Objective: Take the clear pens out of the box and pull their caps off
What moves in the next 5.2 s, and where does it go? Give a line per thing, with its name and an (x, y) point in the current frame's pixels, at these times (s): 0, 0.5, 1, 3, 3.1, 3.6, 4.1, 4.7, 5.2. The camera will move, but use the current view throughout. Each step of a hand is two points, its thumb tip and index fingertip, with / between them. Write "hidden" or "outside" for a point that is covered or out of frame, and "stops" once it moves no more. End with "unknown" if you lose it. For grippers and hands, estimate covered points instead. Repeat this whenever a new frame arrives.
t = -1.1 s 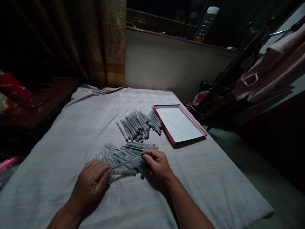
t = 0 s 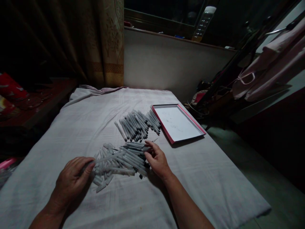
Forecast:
clear gel pen: (105, 160) (104, 158) (105, 158) (134, 146) (133, 150) hidden hidden hidden hidden
clear gel pen: (121, 131) (121, 131) (121, 131) (121, 131) (121, 131) (121, 131) (116, 132) (119, 159) (120, 159)
left hand: (91, 165)/(93, 162) (92, 164)/(92, 161) (94, 165)/(94, 161) (86, 163)/(89, 171) (93, 161)/(94, 160) (93, 159)/(96, 157) (91, 159)/(96, 159) (105, 167)/(108, 161) (107, 167)/(109, 163)
right hand: (146, 152)/(145, 141) (152, 144)/(145, 137) (149, 145)/(147, 147) (146, 148)/(144, 149) (146, 150)/(143, 152) (133, 145)/(132, 145) (121, 136)/(124, 135) (134, 154)/(135, 159) (137, 155)/(136, 155)

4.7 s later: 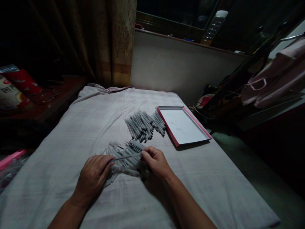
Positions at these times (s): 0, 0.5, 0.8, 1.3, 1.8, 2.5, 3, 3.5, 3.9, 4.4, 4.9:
clear gel pen: (125, 157) (127, 157) (127, 157) (127, 158) (127, 159) (127, 158) (127, 158) (126, 157) (123, 156) (118, 153) (129, 161)
left hand: (111, 164)/(114, 159) (113, 164)/(115, 160) (113, 165)/(114, 161) (113, 165)/(115, 161) (112, 165)/(114, 163) (113, 165)/(114, 163) (111, 165)/(113, 164) (110, 165)/(112, 163) (106, 163)/(108, 161) (104, 161)/(106, 158) (116, 167)/(118, 163)
right hand: (140, 153)/(140, 159) (143, 155)/(141, 154) (143, 154)/(142, 156) (144, 156)/(142, 155) (143, 155)/(141, 158) (143, 155)/(142, 154) (145, 155)/(143, 156) (145, 156)/(141, 154) (149, 150)/(148, 151) (148, 155)/(145, 156) (140, 154)/(145, 168)

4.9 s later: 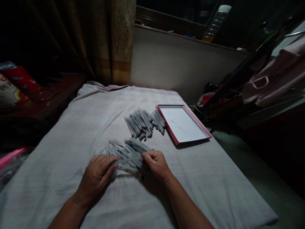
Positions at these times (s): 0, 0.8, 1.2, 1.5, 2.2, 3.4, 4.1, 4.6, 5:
clear gel pen: (129, 159) (134, 150) hidden hidden hidden hidden hidden hidden hidden
clear gel pen: hidden hidden hidden (133, 129) (121, 149) (150, 137) (153, 138) (155, 138) (149, 139)
left hand: (115, 165)/(118, 161) (101, 154)/(103, 152) (98, 153)/(101, 151) (99, 153)/(102, 151) (105, 157)/(105, 146) (102, 122)/(100, 117) (97, 129)/(98, 126) (92, 139)/(94, 135) (100, 144)/(97, 147)
right hand: (140, 153)/(144, 166) (146, 149)/(145, 151) (140, 135)/(142, 135) (141, 133)/(142, 135) (140, 155)/(138, 159) (158, 144)/(156, 149) (161, 144)/(158, 148) (162, 143)/(158, 147) (156, 146)/(154, 148)

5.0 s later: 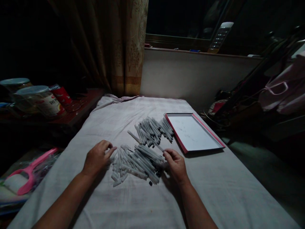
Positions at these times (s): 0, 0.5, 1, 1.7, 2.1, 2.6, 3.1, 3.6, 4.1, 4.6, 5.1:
clear gel pen: (157, 146) (141, 156) (139, 159) (139, 159) (139, 159) (140, 159) (135, 157) (138, 159) (139, 158) (133, 157) (129, 154)
left hand: (114, 148)/(111, 150) (121, 155)/(120, 157) (126, 162)/(128, 160) (126, 162)/(128, 161) (126, 162)/(127, 160) (126, 162)/(127, 161) (123, 160)/(124, 161) (124, 162)/(126, 161) (125, 163)/(127, 161) (120, 159)/(121, 157) (117, 156)/(118, 154)
right hand: (163, 152)/(162, 154) (155, 158)/(154, 165) (155, 157)/(153, 163) (154, 158)/(154, 156) (154, 157)/(153, 156) (154, 158)/(153, 158) (153, 160)/(150, 161) (154, 158)/(151, 159) (154, 158)/(152, 161) (162, 155)/(160, 161) (158, 158)/(161, 166)

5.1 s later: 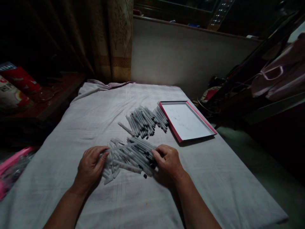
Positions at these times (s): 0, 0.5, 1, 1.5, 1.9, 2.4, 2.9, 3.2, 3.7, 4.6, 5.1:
clear gel pen: (120, 148) (133, 157) (147, 143) (138, 146) hidden hidden hidden hidden hidden hidden hidden
clear gel pen: (126, 129) (126, 129) (126, 129) (126, 129) (126, 130) (126, 144) (132, 152) stops
left hand: (106, 153)/(107, 150) (120, 161)/(122, 158) (102, 152)/(103, 164) (107, 152)/(109, 147) (111, 151)/(114, 146) (109, 151)/(108, 141) (117, 159)/(120, 156) (117, 161)/(120, 159) stops
right hand: (153, 150)/(156, 159) (146, 151)/(152, 163) (157, 147)/(154, 146) (148, 149)/(146, 149) (137, 136)/(140, 138) (141, 141)/(140, 141) (147, 148)/(149, 150) (149, 151)/(149, 148) (150, 149)/(150, 146) (149, 150)/(149, 148) (148, 150)/(148, 149)

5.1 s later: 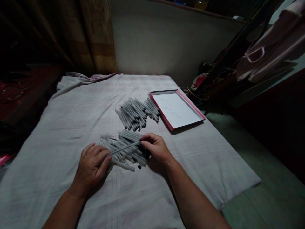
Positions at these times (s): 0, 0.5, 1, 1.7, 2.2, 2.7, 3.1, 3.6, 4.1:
clear gel pen: (123, 148) (117, 147) (115, 147) (112, 147) (122, 151) (135, 135) (130, 142) hidden hidden
clear gel pen: hidden hidden hidden hidden hidden hidden hidden (128, 119) (122, 138)
left hand: (108, 156)/(111, 156) (102, 155)/(107, 154) (98, 154)/(101, 152) (98, 153)/(101, 150) (109, 157)/(112, 156) (84, 150)/(90, 154) (93, 147)/(95, 141) (95, 148)/(97, 141) (100, 150)/(98, 138)
right hand: (140, 142)/(140, 141) (138, 146)/(135, 147) (145, 138)/(142, 139) (143, 144)/(145, 149) (136, 145)/(143, 156) (148, 136)/(146, 140) (140, 142)/(139, 143) (134, 122)/(137, 122) (139, 132)/(138, 134)

